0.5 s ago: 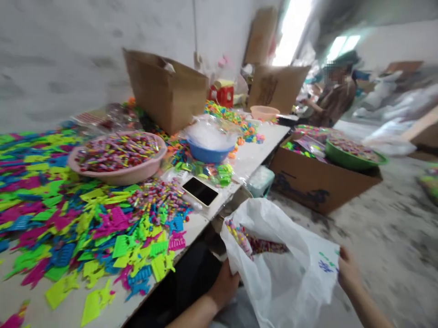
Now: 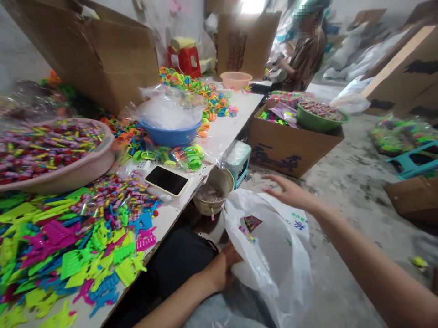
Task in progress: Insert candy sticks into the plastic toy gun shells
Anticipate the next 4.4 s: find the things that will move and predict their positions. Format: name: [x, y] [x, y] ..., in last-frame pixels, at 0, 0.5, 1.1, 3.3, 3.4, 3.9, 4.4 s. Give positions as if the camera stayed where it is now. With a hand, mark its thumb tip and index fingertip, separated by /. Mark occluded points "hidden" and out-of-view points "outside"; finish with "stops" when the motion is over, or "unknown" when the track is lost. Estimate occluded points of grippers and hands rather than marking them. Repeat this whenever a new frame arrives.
white plastic bag of candy sticks: [264, 237] [277, 235] [290, 189] [263, 190] [266, 187] [268, 171] [281, 182]
right hand: [262, 189]/[259, 180] [281, 171]/[271, 168] [318, 134]/[308, 133] [104, 177]/[95, 161] [125, 178]/[124, 177] [292, 195]/[316, 171] [271, 153]/[264, 156]

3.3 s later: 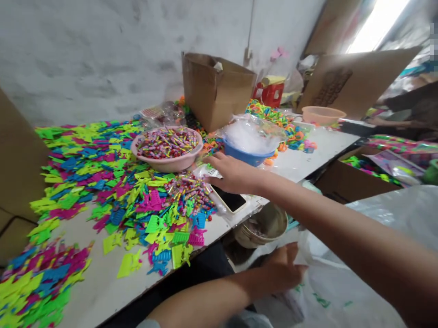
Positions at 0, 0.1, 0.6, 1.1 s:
white plastic bag of candy sticks: [349, 264] [357, 263] [366, 244] [387, 271]
left hand: [315, 273]/[317, 252] [316, 273]/[316, 253] [316, 254]/[317, 248] [328, 286]/[349, 285]
right hand: [207, 179]/[204, 165] [225, 188]/[220, 185] [414, 304]/outside [371, 219]/[355, 217]

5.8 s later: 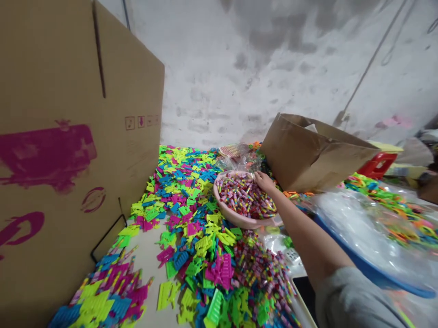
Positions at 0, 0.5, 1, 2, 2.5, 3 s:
handful of plastic toy gun shells: hidden hidden hidden [201, 202] [206, 191] [216, 233]
right hand: [248, 175]/[249, 172] [272, 239]/[268, 228] outside unknown

